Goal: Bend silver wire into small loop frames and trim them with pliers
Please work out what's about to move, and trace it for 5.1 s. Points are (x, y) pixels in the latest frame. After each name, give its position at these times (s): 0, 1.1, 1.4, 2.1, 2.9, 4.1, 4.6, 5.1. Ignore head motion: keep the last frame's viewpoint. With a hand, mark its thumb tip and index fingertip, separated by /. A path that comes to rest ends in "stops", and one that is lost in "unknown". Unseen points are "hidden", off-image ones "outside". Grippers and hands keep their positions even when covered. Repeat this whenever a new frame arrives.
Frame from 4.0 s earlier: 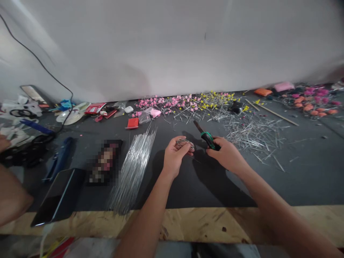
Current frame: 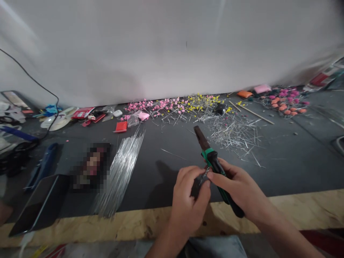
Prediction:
green-handled pliers: (216, 168) (228, 158) (231, 161) stops
small bunch of bent silver wire: (203, 177) (180, 160) (181, 153) (178, 151) (178, 152) (179, 150) (184, 155) (186, 157)
left hand: (205, 185)/(207, 173) (180, 159)/(183, 154) (180, 151)/(182, 146) (177, 152)/(178, 148) (177, 153)/(179, 150) (178, 153)/(179, 149) (180, 155)/(183, 148) (181, 155)/(181, 153)
right hand: (208, 171)/(205, 173) (227, 160)/(226, 158) (197, 157)/(196, 151) (182, 152)/(181, 151) (182, 153)/(180, 153) (183, 151)/(182, 150) (186, 150)/(184, 148) (185, 152)/(183, 151)

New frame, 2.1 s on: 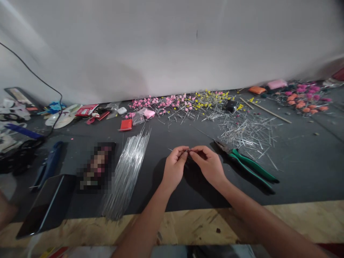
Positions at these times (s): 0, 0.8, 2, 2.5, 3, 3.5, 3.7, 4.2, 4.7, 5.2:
small bunch of bent silver wire: (189, 151) (189, 152) (190, 151) (195, 156) (198, 159) (201, 158) (197, 156) (192, 148) (191, 138) (190, 138)
left hand: (187, 152)/(189, 148) (187, 153)/(189, 150) (189, 154)/(189, 149) (191, 156)/(194, 149) (193, 156)/(192, 154) (196, 159)/(196, 158) (195, 159)/(196, 159) (190, 155)/(192, 152) (189, 139)/(187, 135) (188, 139)/(188, 137)
right hand: (193, 152)/(191, 151) (193, 154)/(191, 153) (195, 152)/(193, 151) (197, 151)/(195, 148) (197, 153)/(194, 152) (213, 155)/(208, 152) (204, 154)/(202, 149) (195, 150)/(193, 144) (193, 140)/(192, 140) (192, 141)/(191, 138)

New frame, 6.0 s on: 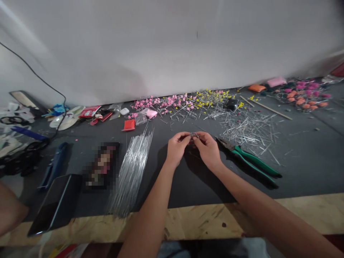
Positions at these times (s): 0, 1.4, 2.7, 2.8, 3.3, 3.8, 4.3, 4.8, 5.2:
green-handled pliers: (247, 158) (247, 158) (247, 158) (247, 158) (247, 158) (245, 157) (247, 157) (251, 166) (254, 203)
small bunch of bent silver wire: (192, 137) (190, 136) (194, 137) (194, 137) (195, 137) (194, 143) (194, 144) (194, 146) (199, 159)
left hand: (191, 137)/(191, 135) (188, 138)/(188, 136) (192, 141)/(193, 138) (191, 141)/(193, 138) (193, 139)/(194, 135) (192, 139)/(191, 138) (193, 142)/(192, 140) (195, 149)/(194, 144) (198, 167)/(198, 156)
right hand: (195, 138)/(194, 136) (193, 137)/(191, 136) (195, 137)/(193, 135) (195, 137)/(193, 136) (197, 137)/(196, 136) (235, 146)/(235, 140) (243, 165)/(242, 158) (248, 168)/(244, 170) (258, 218)/(241, 192)

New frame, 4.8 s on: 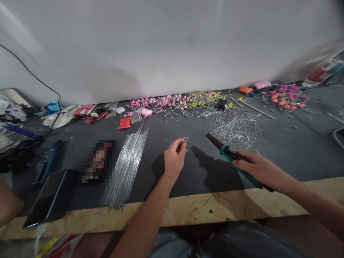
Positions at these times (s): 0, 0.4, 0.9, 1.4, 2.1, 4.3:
green-handled pliers: (236, 160) (236, 191) (233, 203) (233, 206) (235, 216) (231, 205)
small bunch of bent silver wire: (185, 142) (189, 153) (197, 160) (200, 160) (199, 174) (196, 173)
left hand: (186, 144)/(186, 140) (187, 159)/(188, 150) (192, 170)/(193, 155) (196, 173)/(195, 158) (194, 186)/(200, 169) (194, 166)/(201, 173)
right hand: (232, 161)/(229, 163) (235, 199)/(225, 181) (234, 222)/(216, 193) (231, 223)/(225, 222) (234, 230)/(219, 217) (234, 216)/(221, 210)

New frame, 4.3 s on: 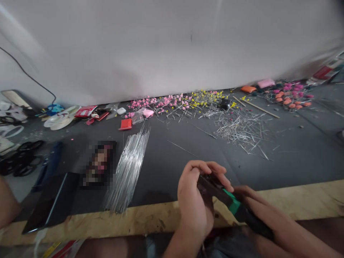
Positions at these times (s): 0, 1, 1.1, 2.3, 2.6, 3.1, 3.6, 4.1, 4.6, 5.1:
green-handled pliers: (239, 209) (239, 136) stops
small bunch of bent silver wire: (203, 176) (181, 152) (182, 152) (194, 144) (194, 143) (193, 145) (193, 144) (193, 145) (194, 142) (193, 145)
left hand: (200, 169)/(208, 177) (183, 145)/(184, 141) (184, 144)/(185, 142) (193, 144)/(194, 141) (193, 144)/(194, 142) (193, 145)/(193, 143) (194, 145)/(194, 144) (193, 145)/(192, 145) (194, 143)/(195, 142) (193, 146)/(193, 145)
right hand: (244, 223)/(229, 215) (235, 141)/(240, 142) (233, 141)/(237, 140) (196, 143)/(194, 142) (197, 143)/(194, 143) (196, 145)/(193, 144) (196, 145)/(193, 145) (196, 145)/(192, 146) (197, 143)/(195, 143) (196, 145)/(193, 145)

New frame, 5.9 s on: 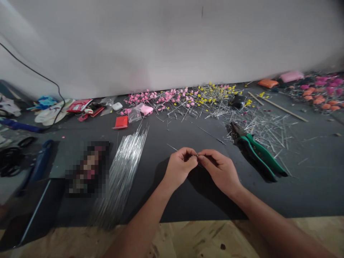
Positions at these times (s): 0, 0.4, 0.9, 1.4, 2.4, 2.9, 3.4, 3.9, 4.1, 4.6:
small bunch of bent silver wire: (197, 156) (197, 158) (198, 157) (197, 158) (206, 153) (205, 154) (205, 154) (205, 152) (205, 153) (206, 155)
right hand: (200, 158)/(197, 157) (200, 159)/(197, 158) (201, 158)/(197, 158) (200, 160)/(197, 159) (214, 148)/(204, 146) (203, 155)/(203, 152) (203, 155)/(203, 153) (204, 154)/(204, 151) (204, 156)/(203, 152) (204, 158)/(205, 153)

